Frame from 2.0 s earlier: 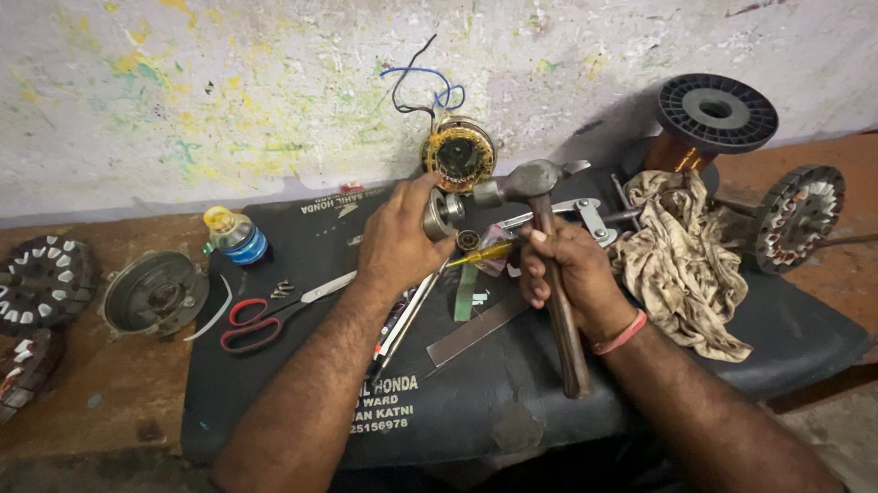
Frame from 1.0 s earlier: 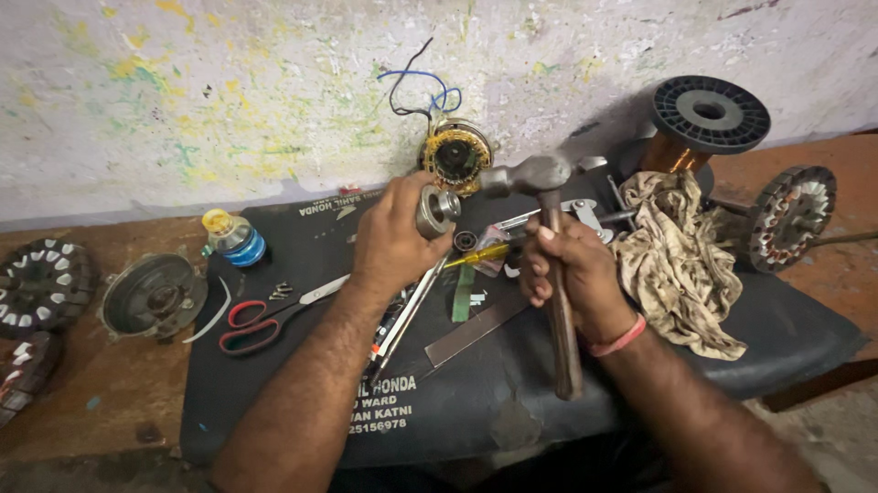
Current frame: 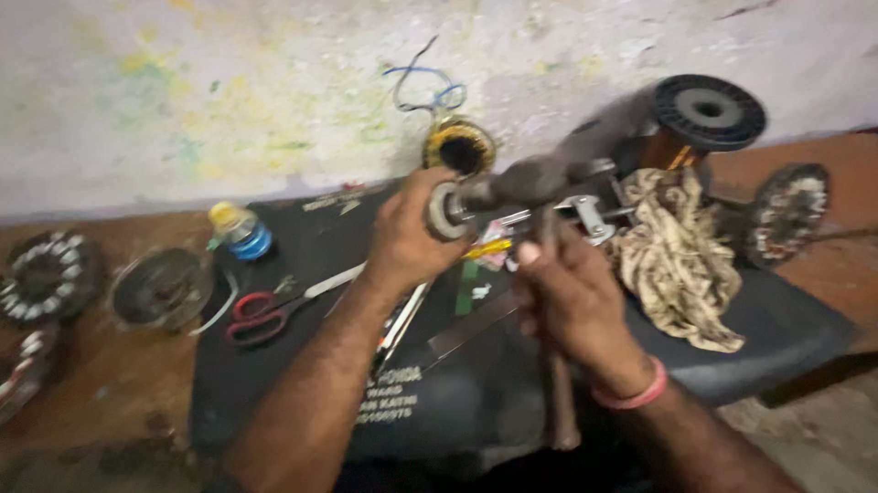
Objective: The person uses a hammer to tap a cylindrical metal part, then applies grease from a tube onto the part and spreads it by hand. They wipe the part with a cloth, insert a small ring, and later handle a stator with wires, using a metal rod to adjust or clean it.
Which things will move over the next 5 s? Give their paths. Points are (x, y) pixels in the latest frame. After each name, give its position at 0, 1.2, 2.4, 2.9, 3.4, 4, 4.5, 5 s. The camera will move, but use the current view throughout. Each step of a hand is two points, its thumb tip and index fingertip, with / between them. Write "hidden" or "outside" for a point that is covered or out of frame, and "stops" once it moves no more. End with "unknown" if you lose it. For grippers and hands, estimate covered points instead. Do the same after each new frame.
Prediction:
hammer with wooden handle: (546, 263) (587, 286) (575, 293) (565, 278) (564, 296) (561, 299) (556, 250) (564, 161)
cylindrical metal rotor with shaft: (444, 210) (452, 224) (456, 228) (452, 220) (429, 204) (425, 194) (436, 202) (474, 257)
left hand: (473, 232)/(447, 177) (471, 234)/(459, 188) (472, 242)/(456, 189) (479, 239)/(454, 184) (427, 190)/(437, 174) (404, 173)/(429, 191) (428, 206)/(433, 177) (486, 301)/(503, 231)
right hand: (527, 248)/(525, 255) (580, 271)/(566, 273) (565, 265)/(553, 285) (553, 259)/(543, 275) (558, 267)/(554, 288) (547, 274)/(543, 288) (518, 242)/(536, 236) (521, 176)/(548, 163)

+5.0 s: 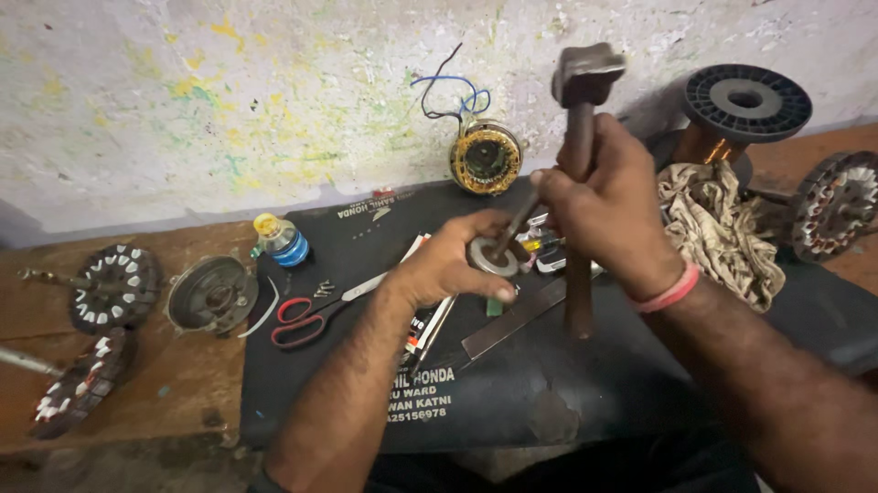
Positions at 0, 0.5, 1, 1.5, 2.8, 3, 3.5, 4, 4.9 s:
hammer with wooden handle: (580, 153) (600, 243) (605, 254) (735, 331) (613, 277) (591, 258) (555, 290) (564, 281) (626, 247)
cylindrical metal rotor with shaft: (494, 253) (440, 203) (442, 208) (448, 206) (445, 205) (451, 203) (434, 209) (440, 215) (436, 203)
left hand: (507, 296)/(523, 226) (458, 225)/(441, 171) (457, 221)/(442, 179) (461, 221)/(451, 178) (455, 217)/(444, 177) (457, 221)/(449, 177) (449, 220)/(439, 182) (451, 223)/(445, 187) (466, 222)/(424, 168)
right hand: (538, 171)/(564, 156) (568, 204)/(573, 216) (598, 257)/(585, 274) (652, 284)/(624, 263) (552, 269)/(547, 293) (593, 276)/(576, 291) (558, 299)/(550, 318) (560, 273)/(546, 293) (630, 235)/(606, 256)

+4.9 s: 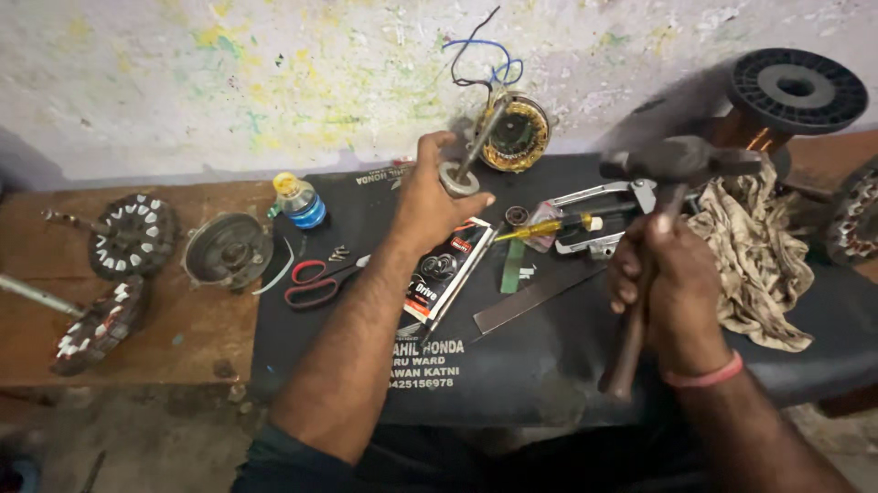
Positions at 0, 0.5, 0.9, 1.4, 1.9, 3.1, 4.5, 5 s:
hammer with wooden handle: (658, 233) (642, 249) (642, 248) (641, 233) (592, 228) (572, 232) (677, 239) (722, 218)
cylindrical metal rotor with shaft: (460, 177) (462, 182) (465, 183) (475, 189) (470, 190) (461, 190) (466, 179) (481, 175)
left hand: (489, 199)/(450, 139) (493, 204)/(453, 143) (500, 212)/(464, 155) (487, 214)/(477, 157) (488, 208)/(477, 157) (485, 208)/(475, 161) (464, 198)/(479, 155) (469, 178)/(484, 155)
right hand: (664, 221)/(636, 242) (640, 231)/(621, 251) (640, 227)/(621, 252) (605, 241)/(609, 237) (558, 250)/(596, 252) (552, 260)/(574, 247) (662, 230)/(680, 206) (585, 244)/(605, 211)

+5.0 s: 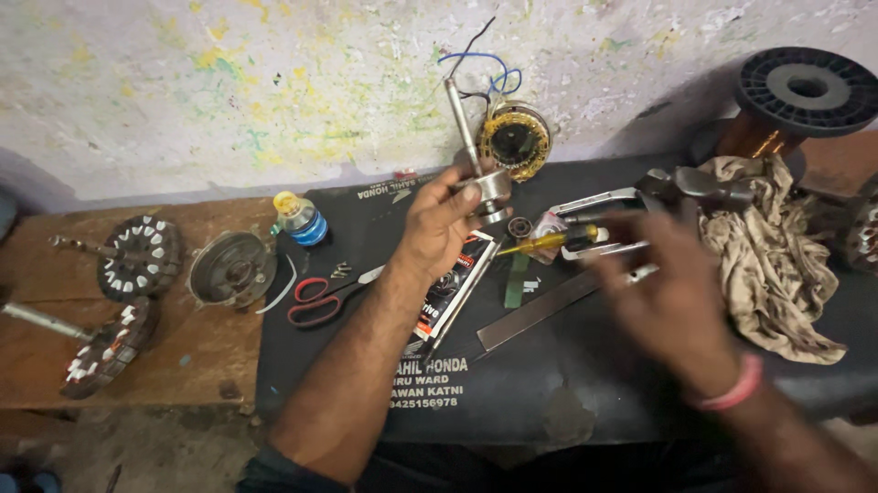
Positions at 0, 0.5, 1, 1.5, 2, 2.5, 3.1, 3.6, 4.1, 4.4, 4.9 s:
cylindrical metal rotor with shaft: (486, 186) (497, 175) (498, 187) (501, 191) (505, 191) (503, 196) (503, 197) (443, 204) (436, 210) (457, 232) (452, 231)
orange, black and white grease pouch: (451, 283) (451, 283) (451, 283) (451, 283) (451, 283) (451, 283) (451, 283) (441, 275) (469, 263) (524, 240) (483, 256)
left hand: (473, 190)/(489, 165) (485, 200)/(502, 167) (488, 212)/(507, 179) (506, 232)/(494, 169) (508, 234)/(497, 161) (485, 194)/(506, 202) (471, 172)/(506, 202) (452, 181)/(435, 222) (437, 181)/(423, 227) (475, 205)/(442, 245) (478, 203)/(470, 214)
right hand: (594, 256)/(614, 221) (507, 216)/(524, 181) (526, 208)/(527, 201) (539, 201)/(522, 206) (526, 221)/(526, 179) (517, 211)/(526, 209) (551, 195)/(545, 227) (460, 283)/(500, 231) (512, 230)/(531, 195) (594, 187)/(606, 165) (543, 206)/(546, 181)

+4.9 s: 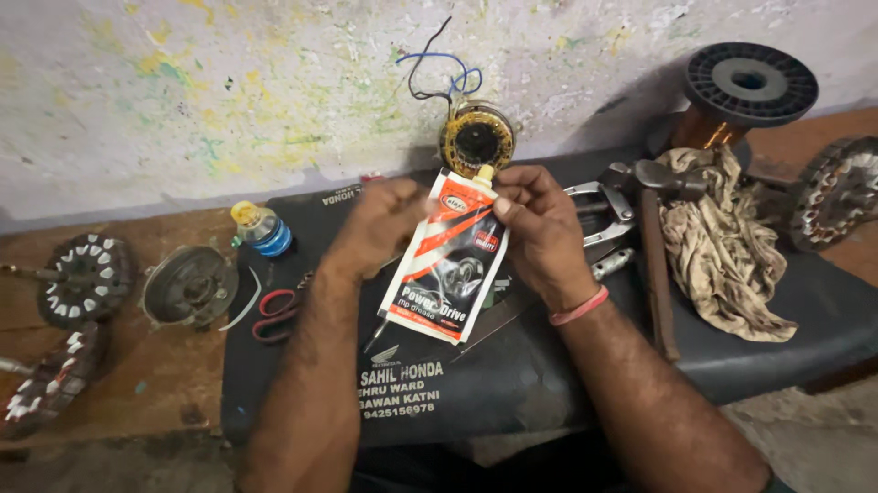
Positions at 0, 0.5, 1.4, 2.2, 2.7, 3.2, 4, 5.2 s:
orange, black and white grease pouch: (449, 256) (446, 281) (501, 259) (501, 281) (500, 286) (502, 294) (503, 299) (680, 200)
left hand: (438, 204)/(432, 215) (462, 255)/(478, 234) (500, 247)/(503, 213) (498, 242)/(507, 226) (498, 243)/(504, 232) (502, 248)/(508, 243) (504, 252)/(512, 246) (407, 257)/(434, 194)
right hand: (501, 204)/(503, 180) (490, 199)/(492, 211) (511, 246)/(515, 207) (510, 248)/(520, 209) (510, 252)/(519, 194) (516, 262)/(521, 195) (515, 266)/(516, 206) (633, 185)/(649, 143)

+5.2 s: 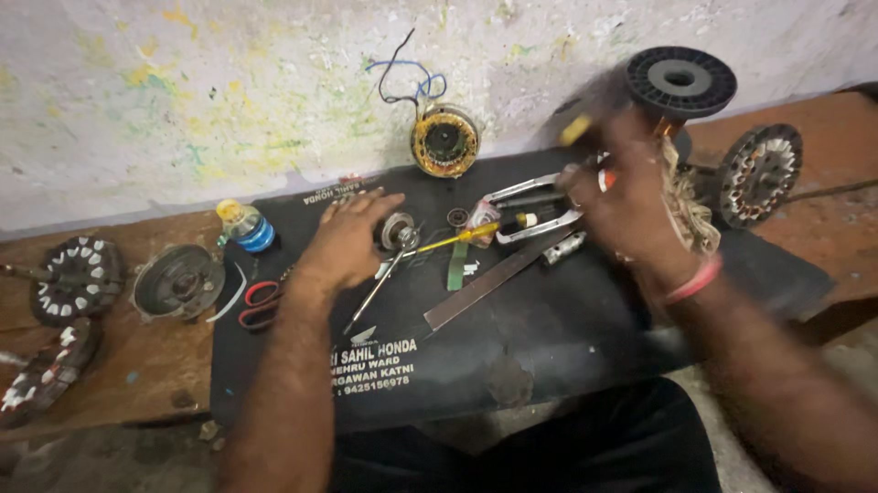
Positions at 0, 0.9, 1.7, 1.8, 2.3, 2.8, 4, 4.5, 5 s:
cylindrical metal rotor with shaft: (395, 230) (416, 205) (419, 207) (418, 208) (419, 210) (416, 207) (417, 209) (412, 205) (423, 208)
orange, black and white grease pouch: (612, 189) (634, 210) stops
left hand: (376, 256)/(399, 196) (439, 223)/(408, 171) (437, 228)/(407, 177) (438, 226)/(408, 177) (445, 226)/(412, 178) (439, 223)/(407, 175) (438, 224)/(405, 179) (436, 220)/(392, 173) (432, 234)/(407, 174)
right hand: (570, 177)/(579, 139) (469, 214)/(472, 163) (431, 243)/(447, 173) (438, 235)/(445, 180) (445, 227)/(441, 167) (506, 189)/(449, 178) (439, 240)/(441, 179) (489, 209)/(463, 173) (420, 250)/(449, 176)

